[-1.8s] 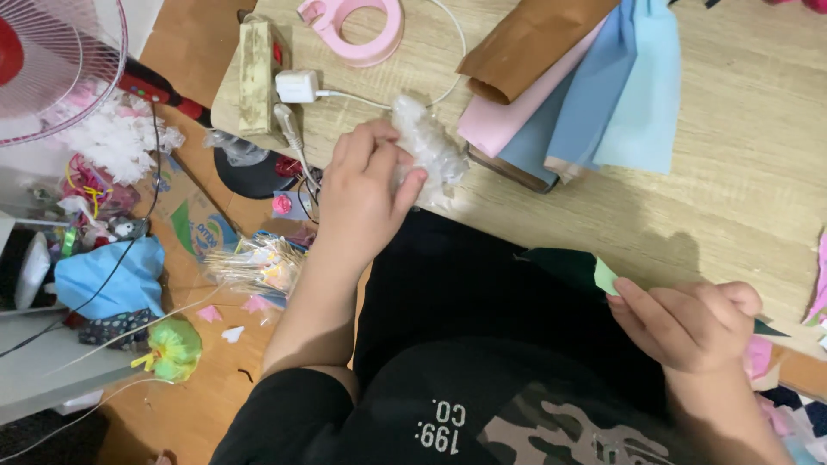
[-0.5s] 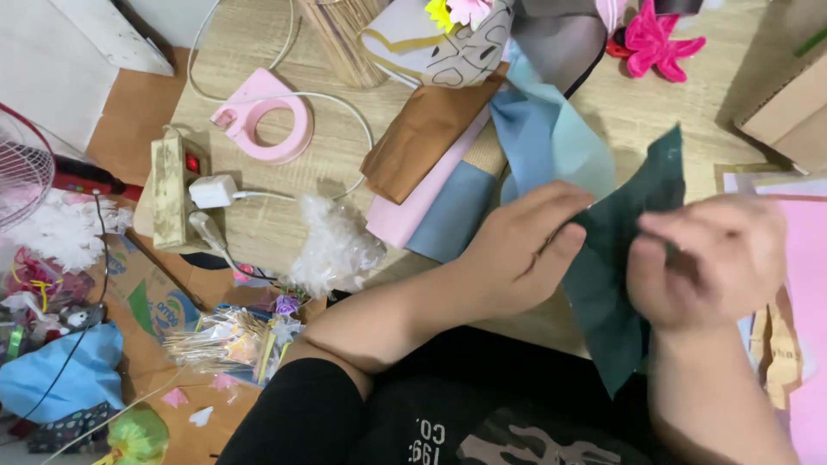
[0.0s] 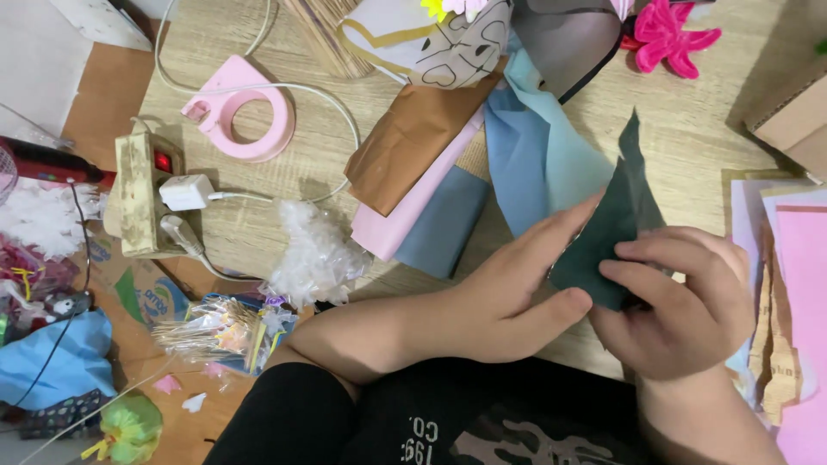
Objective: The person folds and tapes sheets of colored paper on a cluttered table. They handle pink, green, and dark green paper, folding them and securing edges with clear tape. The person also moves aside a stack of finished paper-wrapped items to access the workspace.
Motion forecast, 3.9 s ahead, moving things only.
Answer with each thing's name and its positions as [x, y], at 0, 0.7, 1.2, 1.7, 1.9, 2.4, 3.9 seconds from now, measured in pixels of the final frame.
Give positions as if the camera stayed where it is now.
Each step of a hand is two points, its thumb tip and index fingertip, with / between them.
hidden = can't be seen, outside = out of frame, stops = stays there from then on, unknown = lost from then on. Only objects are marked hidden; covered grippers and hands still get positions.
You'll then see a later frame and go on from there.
two-tone green paper sheet: [610, 232] [618, 204] [602, 209] [591, 214] [592, 216] [595, 221] [602, 224]
strip of clear tape: hidden hidden [602, 303] [618, 292] [618, 292] [620, 294] [625, 297]
left hand: [589, 291]/[608, 199] [598, 282]/[599, 269] [590, 298]/[599, 296] [593, 289]/[608, 305] [587, 288]/[602, 307] stops
right hand: [600, 274]/[606, 267] [641, 245]/[616, 244] [621, 273]/[594, 244] [632, 257]/[607, 257] [635, 258]/[612, 256] [642, 256]/[620, 258] [648, 241]/[622, 241]

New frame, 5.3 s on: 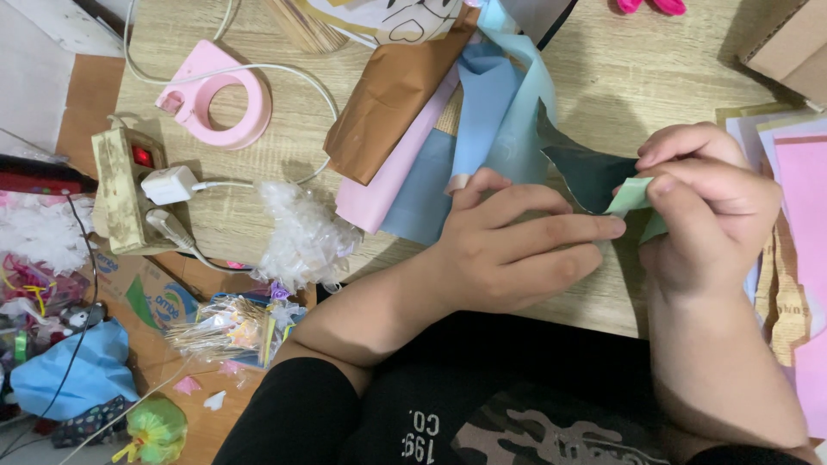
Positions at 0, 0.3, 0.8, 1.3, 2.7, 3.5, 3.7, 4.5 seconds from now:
two-tone green paper sheet: [605, 178] [608, 178] [613, 178] [614, 176] [625, 177] [629, 185] stops
left hand: [574, 229]/[578, 258] [576, 231]/[578, 258] [580, 232]/[580, 258] [589, 239]/[585, 258] [590, 243]/[586, 260] [588, 244]/[589, 256] [590, 243]/[588, 257] [597, 246]/[591, 261]
right hand: [656, 178]/[643, 181] [658, 175]/[643, 174] [660, 172]/[649, 171] [659, 168]/[647, 168] [664, 161]/[655, 167] [651, 145]/[645, 154] [656, 144]/[649, 150] [660, 141]/[654, 147]

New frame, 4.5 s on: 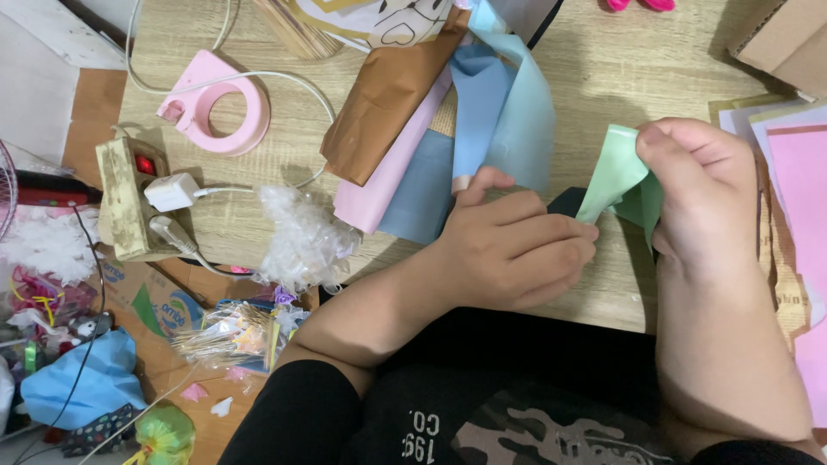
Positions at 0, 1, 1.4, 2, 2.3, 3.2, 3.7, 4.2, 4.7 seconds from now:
left hand: [577, 237]/[573, 253] [582, 251]/[577, 259] [575, 255]/[574, 267] [574, 258]/[574, 267] [577, 260]/[577, 269] [579, 262]/[575, 270] [583, 266]/[575, 272] stops

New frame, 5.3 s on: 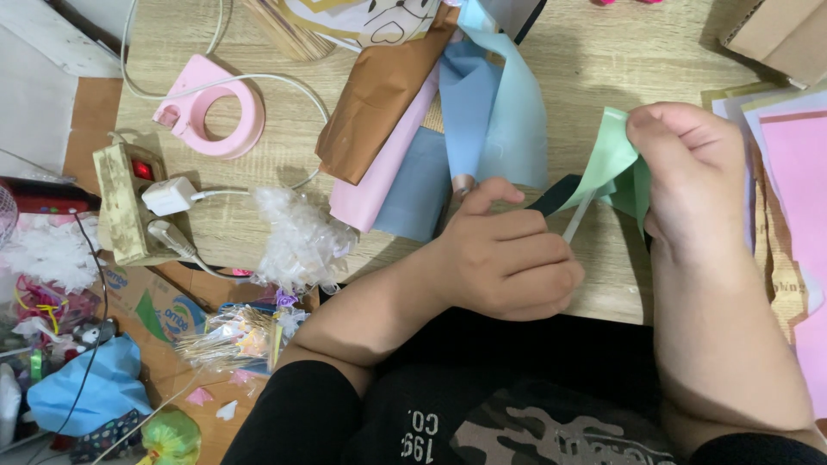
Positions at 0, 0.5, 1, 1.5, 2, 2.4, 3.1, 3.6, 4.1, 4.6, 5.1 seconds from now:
two-tone green paper sheet: [614, 161] [613, 160] [600, 161] [624, 130] [615, 133] [605, 141] [727, 271] outside [798, 230] outside outside
strip of clear tape: [576, 220] [520, 235] [456, 253] hidden hidden hidden hidden hidden hidden hidden hidden
left hand: [568, 266]/[559, 275] [572, 278]/[563, 284] [420, 273]/[421, 264] [302, 277]/[283, 271] [299, 252]/[235, 235] [253, 253]/[233, 245] [637, 347]/[667, 294] [765, 357]/[805, 320] [732, 285]/[720, 270] outside [752, 288]/[822, 243]
right hand: [633, 119]/[624, 128] [641, 110]/[631, 120] [623, 116]/[620, 118] [642, 86]/[624, 70] [642, 84]/[637, 94] [651, 90]/[644, 106] outside outside outside outside outside

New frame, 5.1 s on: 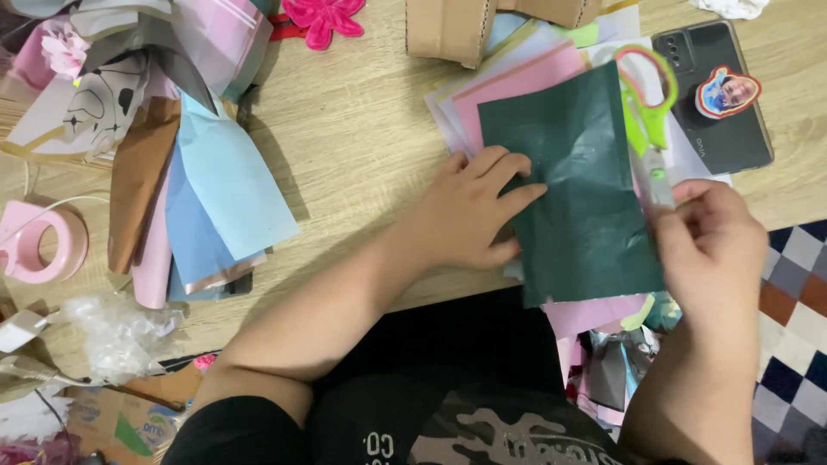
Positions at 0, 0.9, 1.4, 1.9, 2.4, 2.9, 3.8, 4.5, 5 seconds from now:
green-handled scissors: [650, 149] [603, 152] [608, 134] stops
bouquet in gray, blue and pink wrap: [142, 65] [142, 65] [142, 65] [142, 65] [142, 65] [114, 60] [73, 55] outside [305, 54]
left hand: [511, 241]/[539, 186] [534, 252]/[531, 191] [327, 341]/[311, 310] [227, 305]/[147, 272] [203, 332]/[141, 259] [107, 172]/outside outside [147, 247]/[41, 194] [192, 282]/[75, 215]
right hand: [673, 213]/[675, 200] [604, 207]/[607, 164] [527, 236]/[546, 195] [263, 256]/[253, 238] [170, 111]/[146, 59] [166, 101]/[141, 40] [163, 92]/[159, 40] [245, 141]/[261, 44] [334, 197]/[355, 116]

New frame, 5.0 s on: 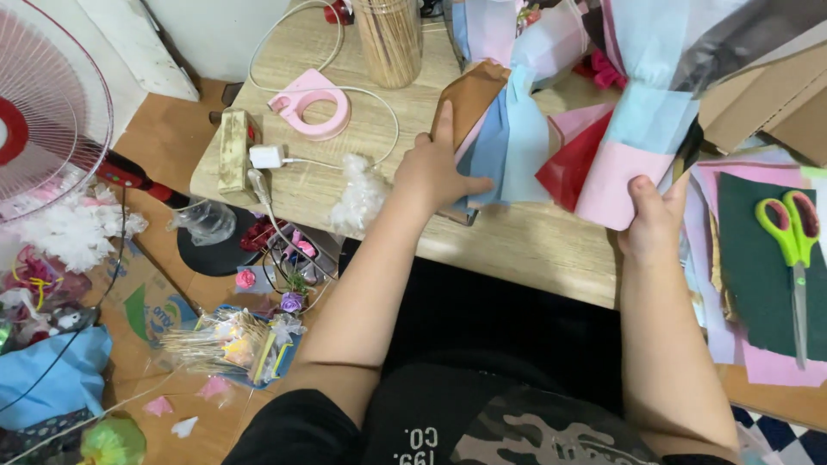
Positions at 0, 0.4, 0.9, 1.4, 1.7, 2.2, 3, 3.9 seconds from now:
bouquet in gray, blue and pink wrap: [662, 84] [665, 84] [671, 81] [669, 85] [655, 90] [659, 71] [615, 80] [594, 97]
bouquet in brown, pink and blue wrap: [501, 119] [497, 124] [500, 108] [511, 13] [499, 15] [506, 21] stops
left hand: [493, 185]/[440, 100] [489, 183]/[443, 149] [482, 174]/[441, 144] [495, 76]/[458, 38] [486, 78]/[444, 42] [586, 122]/[554, 55] [607, 147]/[591, 73] [570, 132]/[550, 109]
right hand: [638, 180]/[674, 137] [642, 182]/[677, 145] [648, 179]/[681, 143] [640, 178]/[676, 146] [632, 176]/[675, 145] [602, 167]/[677, 125] [611, 157]/[619, 122] [602, 118]/[609, 116]

